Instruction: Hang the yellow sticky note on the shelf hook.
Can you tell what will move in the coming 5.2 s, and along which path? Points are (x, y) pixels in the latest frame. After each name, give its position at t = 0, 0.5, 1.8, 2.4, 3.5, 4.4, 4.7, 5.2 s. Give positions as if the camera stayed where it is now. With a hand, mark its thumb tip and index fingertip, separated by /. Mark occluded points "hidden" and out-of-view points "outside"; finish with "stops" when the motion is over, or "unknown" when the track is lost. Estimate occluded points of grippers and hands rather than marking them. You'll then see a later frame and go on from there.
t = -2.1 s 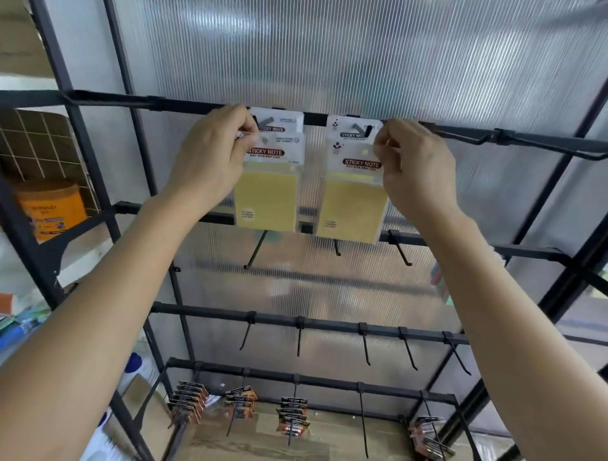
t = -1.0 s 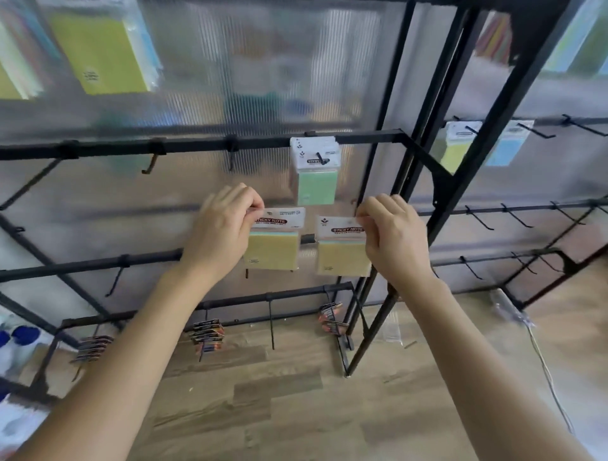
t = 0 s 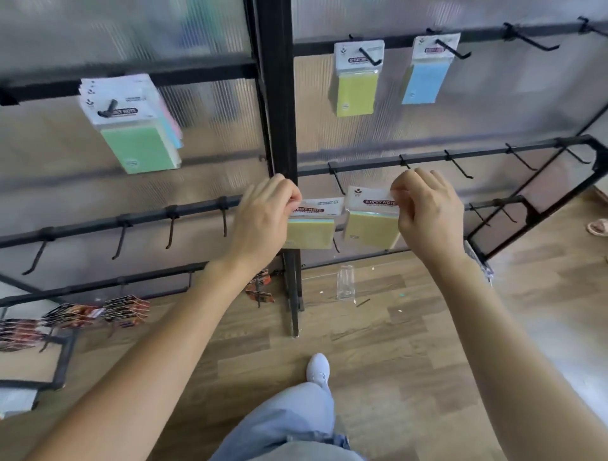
yellow sticky note pack: (312, 225) (384, 161) (404, 72) (385, 71) (380, 45) hidden hidden hidden
yellow sticky note pack: (372, 219) (410, 157) (425, 105) (424, 98) (373, 103) (354, 87) (361, 83) (361, 83)
left hand: (296, 198)/(291, 202) (360, 144)/(357, 150) (365, 58)/(360, 61) (353, 56)/(348, 58) (334, 114)/(319, 91) (340, 115)/(326, 93) (342, 124)/(328, 103) (364, 178)/(349, 155)
right hand: (408, 193)/(399, 196) (435, 130)/(430, 138) (449, 62)/(441, 74) (447, 57)/(440, 68) (391, 59)/(388, 65) (375, 51)/(379, 46) (388, 90)/(388, 51) (402, 156)/(394, 121)

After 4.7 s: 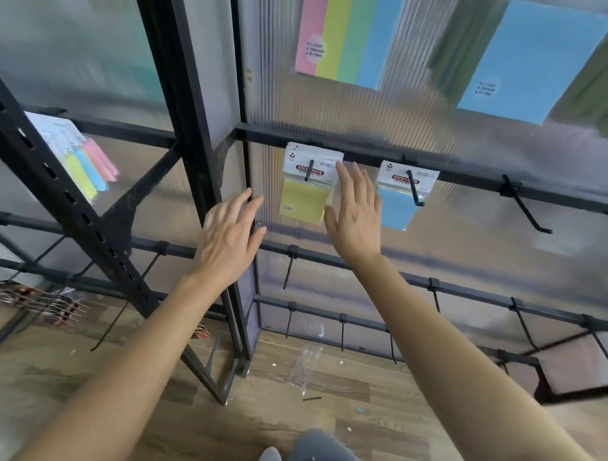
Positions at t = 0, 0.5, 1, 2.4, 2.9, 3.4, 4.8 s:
left hand: (261, 226)/(256, 198) (259, 296)/(254, 263) (204, 451)/(188, 409) outside outside outside outside
right hand: (332, 205)/(341, 167) (320, 285)/(319, 243) (285, 391)/(272, 344) outside outside outside outside

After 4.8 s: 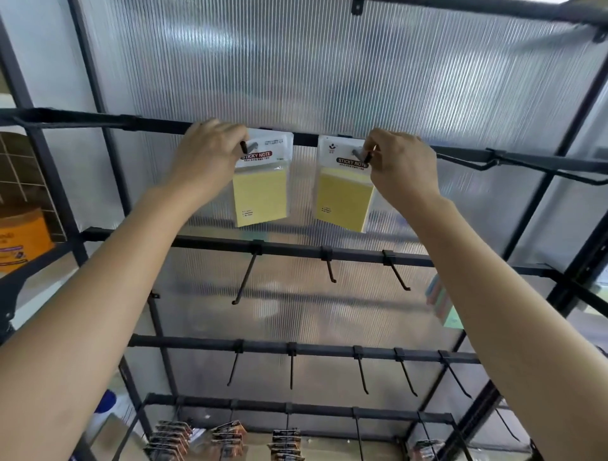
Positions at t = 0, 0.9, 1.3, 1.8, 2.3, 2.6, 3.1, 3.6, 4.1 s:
yellow sticky note pack: (260, 183) (248, 221) (291, 291) (384, 355) (553, 429) outside outside outside outside
yellow sticky note pack: (345, 188) (351, 227) (370, 302) (441, 365) outside outside outside outside outside
left hand: (241, 138)/(240, 141) (231, 158)/(224, 165) (275, 249)/(268, 256) (364, 318)/(354, 326) (520, 390)/(505, 395) outside/(603, 424) outside outside outside
right hand: (371, 142)/(369, 145) (386, 169)/(382, 170) (410, 267)/(400, 271) (477, 336)/(475, 343) outside outside outside outside outside

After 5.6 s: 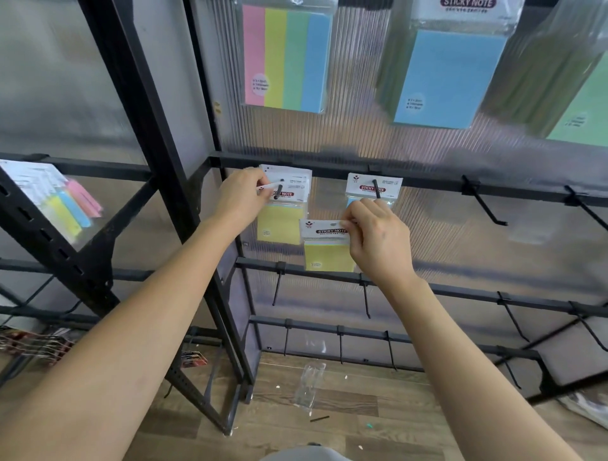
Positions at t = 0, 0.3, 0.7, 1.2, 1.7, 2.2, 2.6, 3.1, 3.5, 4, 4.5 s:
yellow sticky note pack: (329, 247) (325, 250) (302, 246) (277, 223) (282, 214) stops
left hand: (267, 184)/(265, 184) (268, 183)/(265, 179) (243, 217)/(235, 186) (229, 236)/(220, 205) (229, 232)/(222, 202) (234, 258)/(228, 229) (227, 303)/(218, 271) (172, 395)/(144, 362) outside outside outside
right hand: (349, 217)/(350, 224) (344, 215)/(345, 223) (319, 216)/(320, 222) (290, 190)/(289, 195) (297, 182)/(302, 185) (300, 237)/(305, 196) (274, 287)/(271, 248) (226, 364)/(204, 326) outside/(100, 434) outside outside

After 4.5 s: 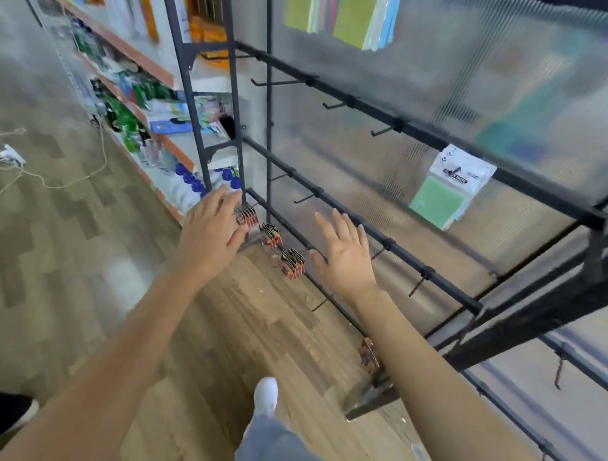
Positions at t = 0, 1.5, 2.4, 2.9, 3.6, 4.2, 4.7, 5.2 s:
yellow sticky note pack: (298, 13) (298, 13) outside outside (269, 56) (302, 162) (351, 238) (419, 314)
yellow sticky note pack: (354, 21) (354, 21) (350, 3) (325, 0) (313, 78) (335, 185) (398, 290) (470, 366)
left hand: (242, 224)/(236, 191) outside outside outside (263, 15)/(261, 22) (299, 121)/(298, 131) (354, 201)/(348, 207) (435, 279)/(423, 284)
right hand: (311, 244)/(319, 206) outside outside outside (323, 37)/(318, 39) (353, 154)/(349, 158) (431, 279)/(425, 276) (530, 373)/(522, 369)

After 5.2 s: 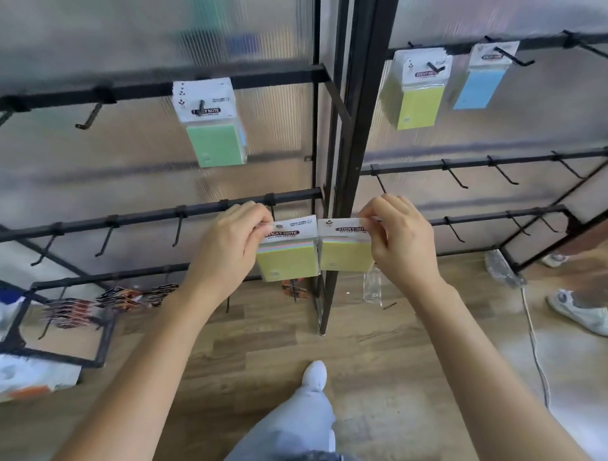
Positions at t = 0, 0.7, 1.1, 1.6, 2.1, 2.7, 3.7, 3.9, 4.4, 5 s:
yellow sticky note pack: (288, 250) (346, 197) (417, 210) (449, 171) (426, 111) (421, 104) hidden hidden hidden hidden
yellow sticky note pack: (345, 245) (397, 189) (454, 187) (486, 168) (476, 130) (473, 118) (423, 105) (419, 103) (415, 104) (421, 98)
left hand: (270, 220)/(267, 230) (339, 170)/(330, 182) (416, 182)/(408, 194) (456, 139)/(438, 153) (430, 80)/(425, 86) (426, 68)/(417, 74) (392, 115)/(382, 89) (393, 119)/(384, 93) (394, 118)/(383, 94) (403, 152)/(390, 130)
right hand: (373, 219)/(367, 222) (421, 161)/(421, 166) (485, 148)/(484, 155) (514, 131)/(516, 137) (508, 93)/(504, 101) (500, 77)/(498, 86) (447, 66)/(444, 71) (443, 60)/(436, 65) (435, 65)/(439, 67) (451, 120)/(452, 83)

